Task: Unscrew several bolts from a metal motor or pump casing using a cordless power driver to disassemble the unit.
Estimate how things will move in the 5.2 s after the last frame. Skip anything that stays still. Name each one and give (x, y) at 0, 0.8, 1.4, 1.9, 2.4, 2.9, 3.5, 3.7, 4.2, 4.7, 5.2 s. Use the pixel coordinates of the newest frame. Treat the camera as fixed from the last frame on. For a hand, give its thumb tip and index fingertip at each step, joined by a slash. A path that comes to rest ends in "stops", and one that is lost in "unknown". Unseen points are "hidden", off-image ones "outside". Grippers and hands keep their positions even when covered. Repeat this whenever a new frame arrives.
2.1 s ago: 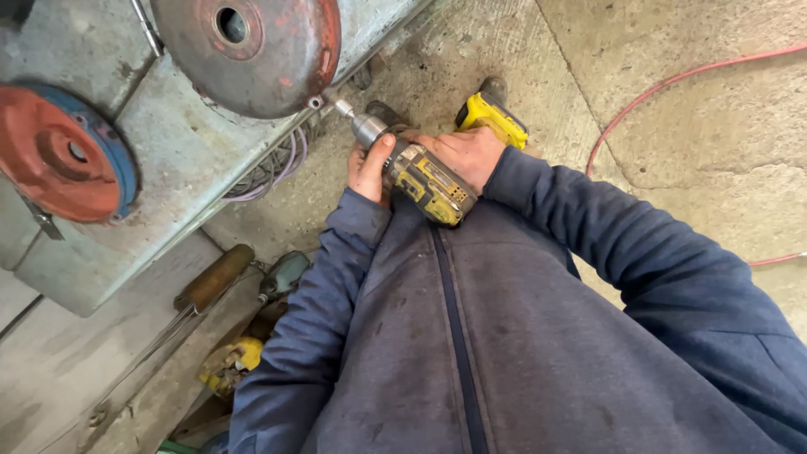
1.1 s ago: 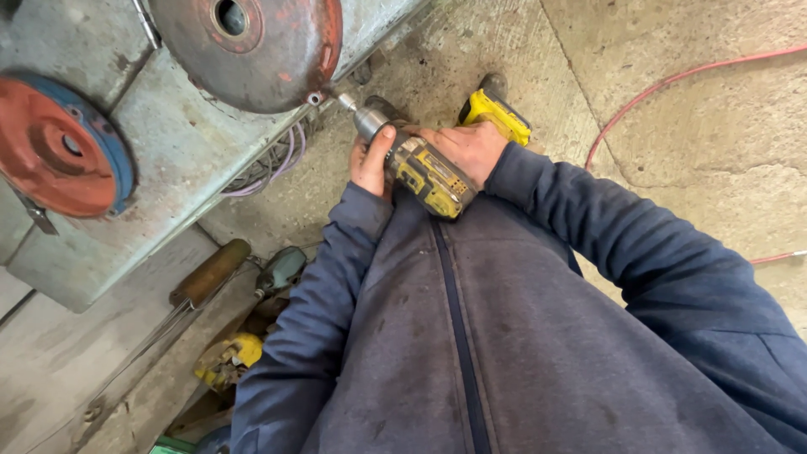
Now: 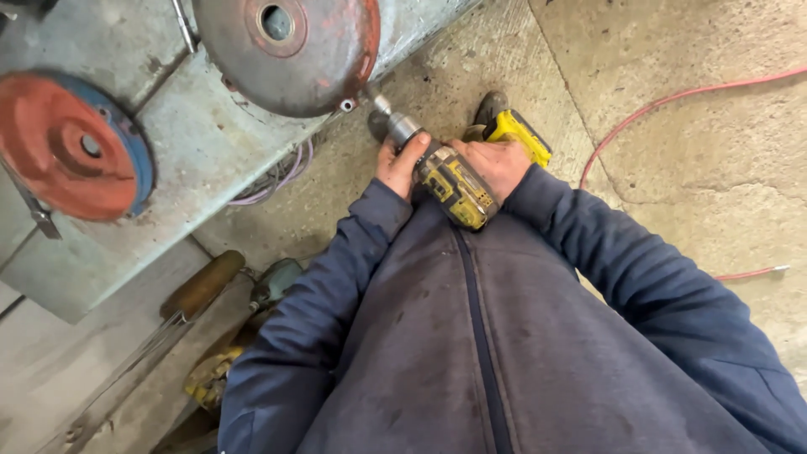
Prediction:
yellow and black cordless drill: (446, 179) (445, 178) (449, 181) (449, 186) (457, 182) (469, 179) (597, 178) (558, 198) (461, 192) (421, 204) (438, 200)
round grey metal motor cover with red rim: (286, 29) (286, 29) (286, 29) (286, 29) (286, 29) (286, 29) (314, 18) (310, 17) (302, 57) (291, 66) (291, 66)
left hand: (422, 137)/(420, 129) (419, 132)/(420, 126) (417, 139)/(420, 133) (416, 144)/(415, 139) (429, 138)/(429, 130) (441, 173)/(443, 149) (303, 123)/(346, 55) (315, 125)/(339, 47) (358, 145)/(299, 97) (402, 166)/(412, 149) (423, 147)/(428, 130)
right hand: (465, 175)/(451, 143) (462, 175)/(447, 139) (470, 179)/(450, 139) (474, 184)/(452, 143) (477, 185)/(459, 137) (481, 164)/(462, 153) (545, 199)/(561, 161) (520, 208)/(539, 171) (461, 206)/(454, 154) (431, 204)/(415, 170) (442, 211)/(436, 152)

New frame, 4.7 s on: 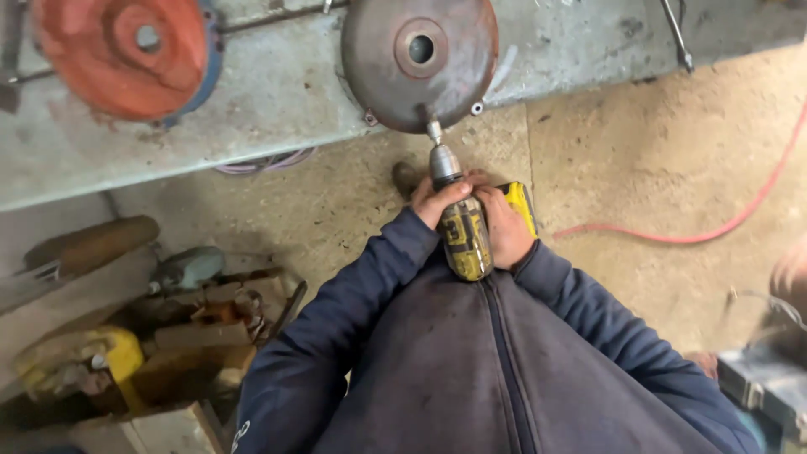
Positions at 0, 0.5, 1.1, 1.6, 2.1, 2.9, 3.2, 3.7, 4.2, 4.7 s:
left hand: (461, 183)/(467, 173) (476, 175)/(480, 163) (462, 164)/(466, 154) (462, 163)/(471, 153) (453, 154)/(467, 147) (460, 166)/(471, 163) (477, 159)/(487, 160) stops
right hand: (469, 226)/(474, 191) (462, 237)/(481, 184) (467, 229)/(472, 179) (472, 230)/(476, 179) (465, 228)/(468, 170) (470, 229)/(477, 184) (475, 232)/(488, 182) (476, 229)/(489, 189) (476, 229)/(491, 187) (474, 227)/(489, 195)

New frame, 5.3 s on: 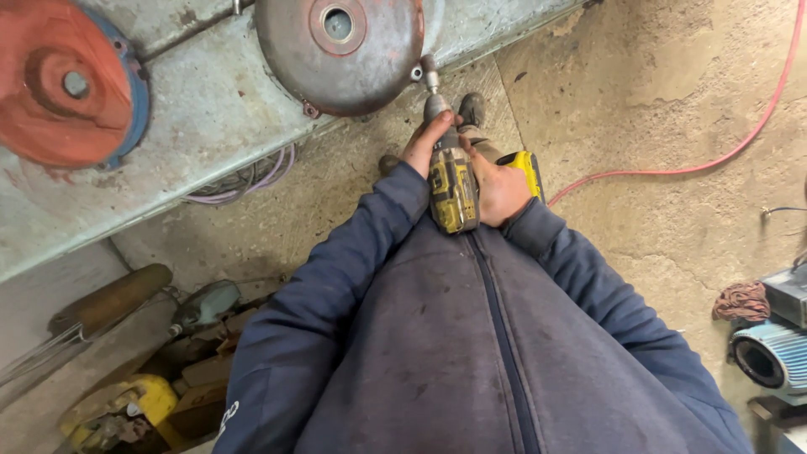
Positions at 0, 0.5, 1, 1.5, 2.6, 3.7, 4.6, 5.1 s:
yellow and black cordless drill: (451, 179) (457, 196) (444, 203) (460, 201) (454, 205) (456, 203) (445, 202) (440, 204)
left hand: (443, 116)/(456, 121) (448, 135)/(459, 137) (425, 149)/(434, 153) (445, 143)/(450, 140) (435, 149)/(446, 149) (440, 146)/(445, 146) (420, 148)/(429, 147) (418, 149)/(428, 151)
right hand: (457, 196)/(462, 142) (463, 211)/(463, 155) (451, 215)/(445, 175) (462, 214)/(456, 159) (467, 215)/(453, 163) (466, 211)/(454, 158) (457, 211)/(441, 158) (451, 211)/(434, 157)

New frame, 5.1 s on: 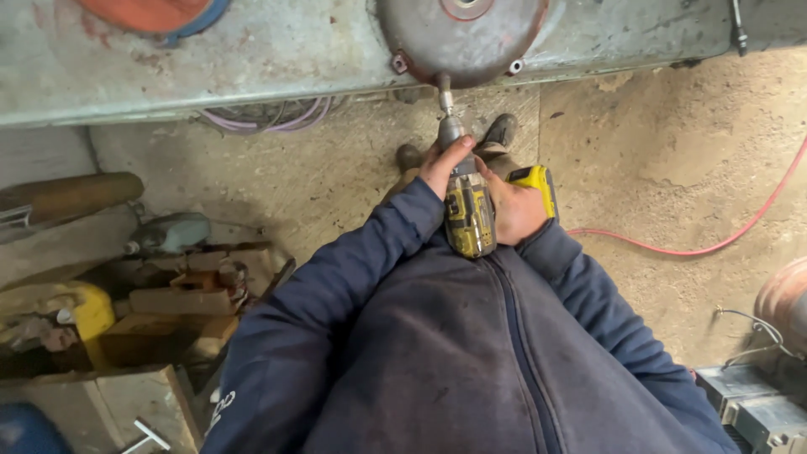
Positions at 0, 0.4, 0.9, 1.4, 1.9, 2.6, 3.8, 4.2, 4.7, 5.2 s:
yellow and black cordless drill: (465, 203) (461, 197) (458, 196) (462, 195) (453, 167) (452, 168) (448, 167) (446, 168) (521, 200) (669, 204)
round grey metal motor cover with red rim: (464, 13) (464, 13) (464, 13) (464, 13) (464, 13) (464, 13) (464, 13) (464, 13) (464, 13) outside
left hand: (466, 142)/(472, 148) (456, 134)/(463, 144) (453, 132)/(458, 141) (464, 129)/(469, 134) (450, 97)/(464, 108) (445, 96)/(462, 105) (428, 88)/(457, 95) (423, 92)/(453, 99) (452, 138)/(439, 102) (434, 98)/(456, 24)
right hand: (473, 214)/(479, 156) (468, 211)/(472, 158) (467, 208)/(469, 153) (470, 205)/(477, 149) (460, 191)/(474, 139) (461, 187)/(469, 134) (465, 187)/(474, 131) (470, 186)/(476, 140) (522, 222)/(527, 178) (645, 205)/(652, 181)

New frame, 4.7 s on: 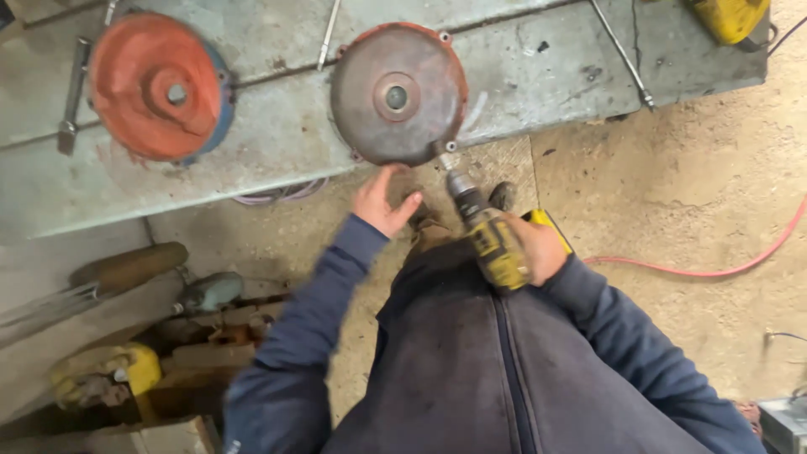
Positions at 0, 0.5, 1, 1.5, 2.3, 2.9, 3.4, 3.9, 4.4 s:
yellow and black cordless drill: (490, 238) (627, 224) (617, 211) (533, 210) (458, 238) (454, 234) stops
round grey metal motor cover with red rim: (398, 96) (392, 78) (351, 76) (420, 68) stops
left hand: (419, 195)/(404, 167) (403, 163)/(407, 104) (415, 112)/(368, 68) (458, 190)/(477, 186) (453, 190)/(452, 180) (450, 188)/(449, 184) (446, 187)/(446, 181) (441, 190)/(445, 190) (440, 187)/(438, 180)
right hand: (495, 258)/(493, 219) (605, 227)/(608, 204) (578, 235)/(578, 195) (521, 231)/(515, 209) (464, 244)/(464, 209) (460, 248)/(463, 217) (458, 244)/(464, 216) (457, 249)/(462, 220) (457, 248)/(464, 213)

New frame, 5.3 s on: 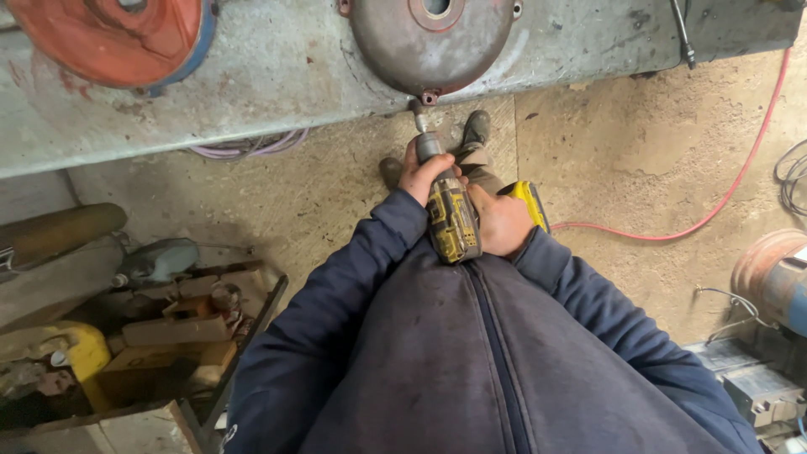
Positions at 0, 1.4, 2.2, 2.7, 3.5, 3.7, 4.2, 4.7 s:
left hand: (448, 157)/(436, 145) (455, 154)/(450, 145) (453, 155)/(453, 146) (457, 159)/(454, 145) (470, 169)/(467, 145) (470, 167)/(468, 160) (471, 169)/(465, 163) (446, 154)/(462, 162)

